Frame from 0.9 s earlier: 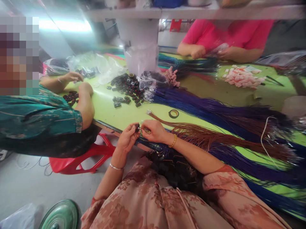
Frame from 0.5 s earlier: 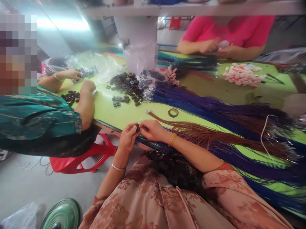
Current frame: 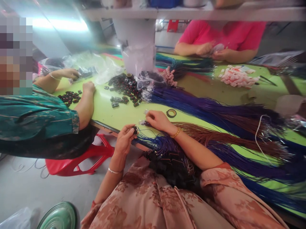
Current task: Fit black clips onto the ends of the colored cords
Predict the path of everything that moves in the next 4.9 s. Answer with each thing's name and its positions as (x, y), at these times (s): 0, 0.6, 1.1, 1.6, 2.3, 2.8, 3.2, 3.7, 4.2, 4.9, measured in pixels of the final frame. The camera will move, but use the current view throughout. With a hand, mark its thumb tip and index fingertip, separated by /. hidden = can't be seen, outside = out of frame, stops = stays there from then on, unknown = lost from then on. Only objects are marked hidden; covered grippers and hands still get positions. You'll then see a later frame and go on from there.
small black clip: (135, 130) (140, 131) (141, 130) (144, 128) (145, 130) (145, 129) stops
left hand: (135, 129)/(134, 126) (139, 130)/(139, 126) (141, 129)/(141, 126) (144, 127)/(143, 124) stops
right hand: (148, 119)/(146, 121) (151, 122)/(151, 122) (152, 122)/(151, 122) (149, 128)/(150, 129) (148, 131)/(148, 131) (148, 131)/(148, 131) (157, 116)/(157, 117) (152, 112)/(152, 113) (149, 122)/(149, 123) (149, 126)/(152, 129)

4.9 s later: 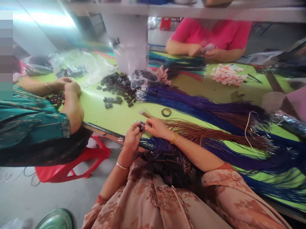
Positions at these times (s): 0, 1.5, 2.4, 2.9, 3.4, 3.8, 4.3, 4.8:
small black clip: hidden hidden hidden hidden (123, 106) (113, 119) (122, 128) (129, 127)
small bunch of black clips: (111, 101) (111, 101) (118, 105) (127, 107) (124, 108) stops
left hand: (140, 127)/(139, 124) (187, 176)/(190, 162) (128, 108)/(123, 100) (137, 112)/(137, 111) (125, 108)/(123, 103) (113, 119)/(112, 116) (122, 127)/(120, 120) (128, 128)/(127, 122)
right hand: (145, 126)/(147, 129) (138, 136)/(140, 135) (139, 137)/(140, 137) (139, 136)/(141, 137) (139, 137)/(141, 138) (139, 132)/(138, 133) (135, 127)/(135, 128) (135, 128)/(135, 130)

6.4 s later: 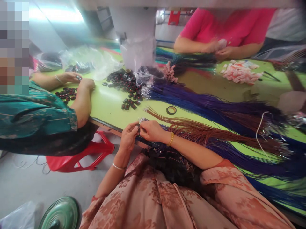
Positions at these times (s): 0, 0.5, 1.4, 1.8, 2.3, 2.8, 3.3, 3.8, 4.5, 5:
small black clip: (139, 128) (137, 127) (139, 127) (141, 126) (143, 125) stops
left hand: (140, 127)/(138, 123) (137, 127)/(137, 122) (140, 126)/(139, 122) (141, 125)/(141, 121) (142, 125)/(142, 120) stops
right hand: (141, 130)/(142, 132) (153, 120)/(153, 121) (153, 119)/(153, 119) (147, 121)/(148, 123) (149, 126)/(149, 127) (148, 126)/(148, 127) (152, 115)/(151, 118) (158, 111)/(158, 110) (149, 108)/(149, 109) (150, 122)/(151, 124)

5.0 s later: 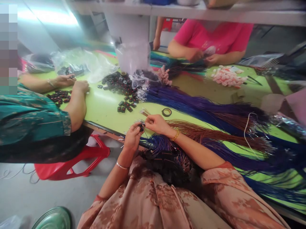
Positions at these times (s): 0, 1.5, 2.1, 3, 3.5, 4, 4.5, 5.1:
small black clip: hidden hidden hidden (130, 119) (133, 124) (135, 126) (137, 127) (133, 127)
thin blue cord: hidden hidden hidden (139, 133) (143, 136) (144, 138) (148, 140) (145, 136)
left hand: (141, 127)/(140, 124) (151, 136)/(152, 129) (130, 116)/(132, 113) (130, 120)/(129, 115) (133, 124)/(132, 120) (135, 126)/(134, 122) (138, 127)/(135, 124) (134, 126)/(132, 123)
right hand: (146, 125)/(147, 126) (147, 121)/(147, 124) (140, 137)/(140, 137) (137, 122)/(138, 125) (140, 126)/(143, 131) (139, 128)/(142, 132) (140, 128)/(141, 131) (148, 123)/(149, 123)

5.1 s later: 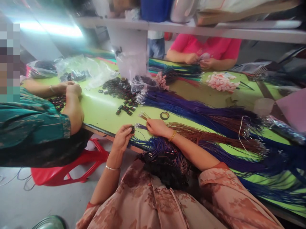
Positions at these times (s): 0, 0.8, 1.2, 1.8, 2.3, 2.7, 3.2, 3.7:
small black clip: (132, 130) (137, 129) (138, 129) stops
left hand: (133, 128)/(131, 126) (136, 128)/(135, 125) stops
right hand: (147, 126)/(148, 126) (141, 125)/(142, 126) (143, 130)/(143, 130) (143, 131)/(142, 132) (147, 118)/(147, 121) (152, 116)/(153, 116) (142, 118)/(142, 119) (143, 128)/(144, 128)

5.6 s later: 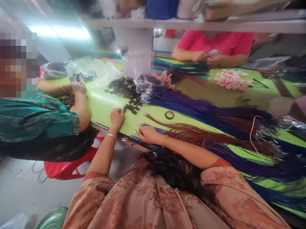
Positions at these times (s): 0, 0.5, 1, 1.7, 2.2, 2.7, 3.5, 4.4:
small black clip: (123, 111) (122, 117) (135, 124) (136, 126) (138, 127) (136, 130) (140, 127) (142, 128)
thin blue cord: hidden (143, 134) (144, 135) (146, 137) (147, 138) (146, 138) (150, 139) hidden
left hand: (124, 110)/(124, 110) (122, 119)/(124, 113) (135, 125)/(134, 121) (136, 126)/(134, 122) (139, 128)/(135, 125) (136, 130)/(135, 125) (140, 128)/(139, 124) (143, 129)/(141, 126)
right hand: (140, 135)/(141, 135) (139, 125)/(140, 125) (141, 125)/(141, 126) (142, 128)/(142, 129) (142, 129)/(142, 131) (150, 124)/(150, 125) (145, 128)/(146, 129) (146, 130)/(146, 131)

